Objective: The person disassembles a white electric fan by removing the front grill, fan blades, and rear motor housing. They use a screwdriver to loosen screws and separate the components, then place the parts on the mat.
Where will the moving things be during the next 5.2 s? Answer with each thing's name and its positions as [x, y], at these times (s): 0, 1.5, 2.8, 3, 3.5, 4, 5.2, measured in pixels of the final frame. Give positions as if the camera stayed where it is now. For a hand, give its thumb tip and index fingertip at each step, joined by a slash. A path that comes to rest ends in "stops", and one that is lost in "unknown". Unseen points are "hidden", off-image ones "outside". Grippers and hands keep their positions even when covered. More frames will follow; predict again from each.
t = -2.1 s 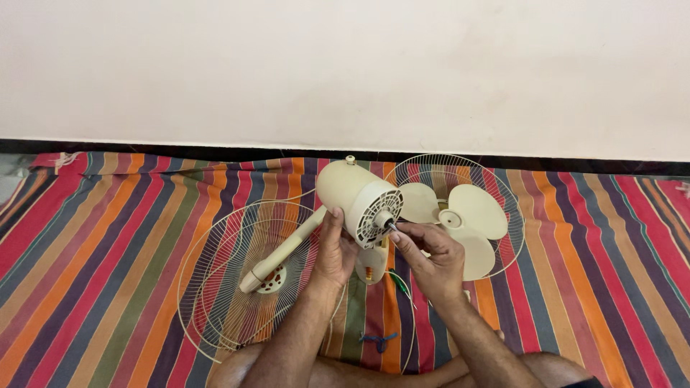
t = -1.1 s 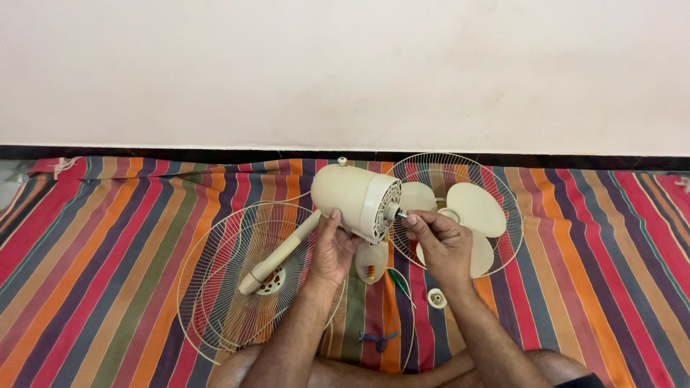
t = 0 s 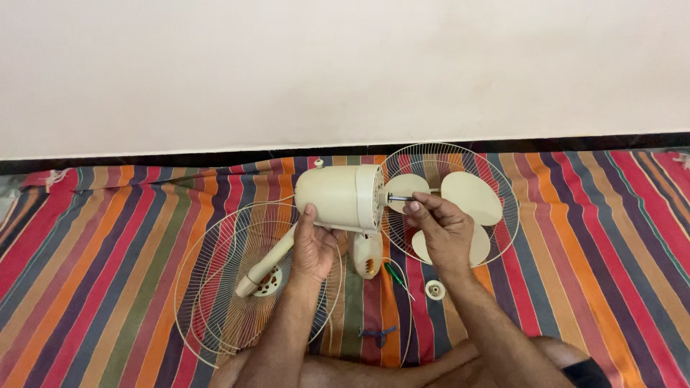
cream fan motor unit with switch housing: [342, 199] [352, 200] [360, 200] [361, 200] [364, 200] [367, 199] [374, 201]
left hand: [312, 209]/[321, 196] [338, 219]/[323, 191] [350, 225]/[325, 193] [355, 227]/[326, 193] [360, 227]/[331, 192] [364, 229]/[330, 193] [358, 226]/[339, 191]
right hand: [414, 206]/[413, 196] [416, 205]/[425, 180] [403, 214]/[407, 205] [405, 214]/[408, 205] [408, 211]/[410, 203] [411, 210]/[411, 201] [415, 210]/[419, 194]

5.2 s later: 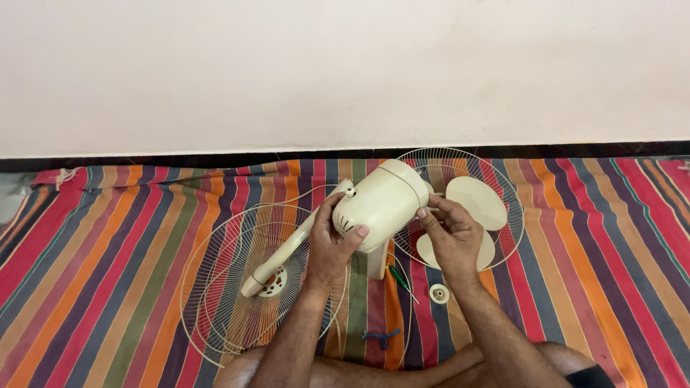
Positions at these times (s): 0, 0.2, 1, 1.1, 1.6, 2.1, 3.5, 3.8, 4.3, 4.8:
left hand: [365, 228]/[346, 193] [368, 232]/[343, 189] [372, 231]/[350, 191] [370, 230]/[350, 192] [352, 225]/[354, 192] [360, 225]/[361, 195] [364, 209]/[373, 197] [363, 205]/[372, 193] [370, 205]/[375, 193] [372, 207]/[378, 191]
right hand: [421, 213]/[426, 198] [421, 214]/[426, 197] [377, 251]/[396, 210] [376, 252]/[396, 209] [388, 248]/[402, 206] [397, 244]/[407, 202] [396, 244]/[403, 194] [391, 251]/[400, 196] [385, 254]/[406, 191] [385, 250]/[407, 187]

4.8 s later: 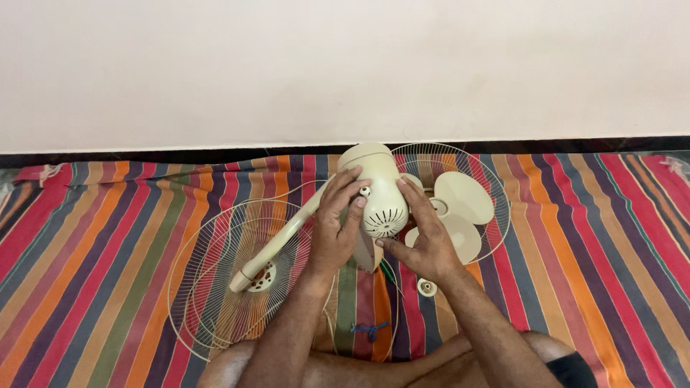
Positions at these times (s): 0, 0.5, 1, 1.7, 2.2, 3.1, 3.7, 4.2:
left hand: [364, 200]/[369, 184] [366, 205]/[372, 186] [386, 228]/[367, 183] [379, 243]/[365, 182] [379, 244]/[367, 186] [382, 246]/[374, 190] [375, 219]/[371, 193] [378, 223]/[335, 170]

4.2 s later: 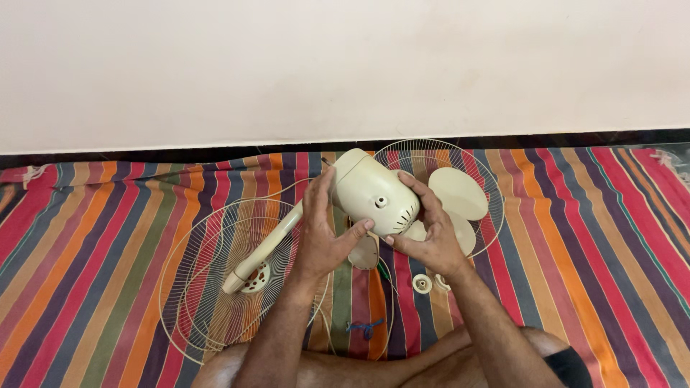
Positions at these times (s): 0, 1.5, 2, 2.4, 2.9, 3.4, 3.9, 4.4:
left hand: [373, 224]/[330, 169] [377, 221]/[343, 172] [378, 222]/[345, 175] [379, 221]/[345, 172] [380, 220]/[347, 172] [380, 221]/[347, 172] [382, 211]/[381, 192] [383, 207]/[383, 192]
right hand: [386, 242]/[402, 178] [388, 230]/[383, 197] [383, 224]/[389, 190] [383, 207]/[383, 194] [383, 205]/[384, 193] stops

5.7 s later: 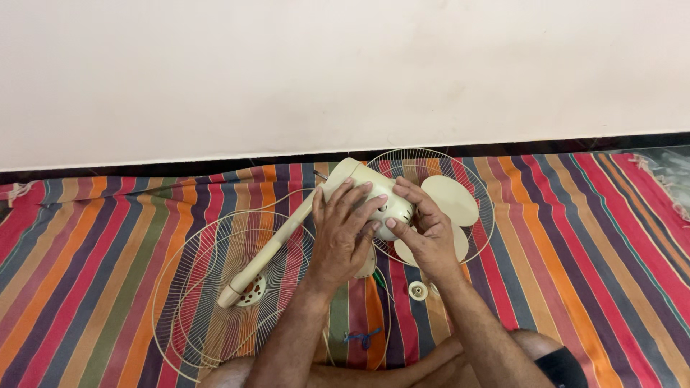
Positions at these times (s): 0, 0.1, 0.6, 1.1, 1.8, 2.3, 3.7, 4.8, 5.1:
cream fan motor unit with switch housing: [369, 197] [368, 198] [368, 199] [364, 201] [364, 200] [367, 198] [363, 202] [351, 180] [349, 180]
left hand: [378, 224]/[385, 200] [379, 224]/[385, 201] [383, 220]/[385, 204] [383, 216]/[381, 209] [374, 229]/[378, 206] [379, 236]/[381, 203] [363, 232]/[356, 213] [358, 222]/[352, 207] [360, 226]/[355, 215]
right hand: [389, 222]/[395, 189] [390, 222]/[395, 190] [388, 224]/[393, 191] [385, 227]/[388, 194] [383, 228]/[386, 193] [387, 225]/[391, 192] [386, 222]/[391, 187] [346, 276]/[374, 221] [346, 278]/[377, 224]

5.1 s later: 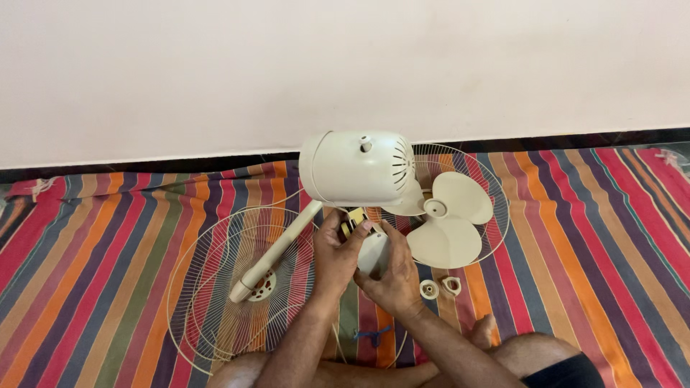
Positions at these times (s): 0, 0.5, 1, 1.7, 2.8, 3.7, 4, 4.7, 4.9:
cream fan motor unit with switch housing: [358, 177] [378, 157] [376, 156] [357, 166] [348, 169] [335, 163] [316, 162] [334, 170] [333, 170]
left hand: [369, 223]/[364, 212] [363, 222]/[365, 199] [353, 217]/[360, 197] [359, 214]/[367, 198] [361, 224]/[361, 203] [389, 254]/[369, 207] [380, 245]/[353, 198] [392, 250]/[361, 201] [392, 250]/[363, 201]
right hand: [355, 275]/[387, 221] [366, 267]/[401, 216] [367, 270]/[398, 215] [375, 281]/[390, 225] [360, 283]/[368, 244] [375, 282]/[377, 227] [380, 262]/[379, 215] [362, 239]/[370, 211] [362, 238]/[372, 213]

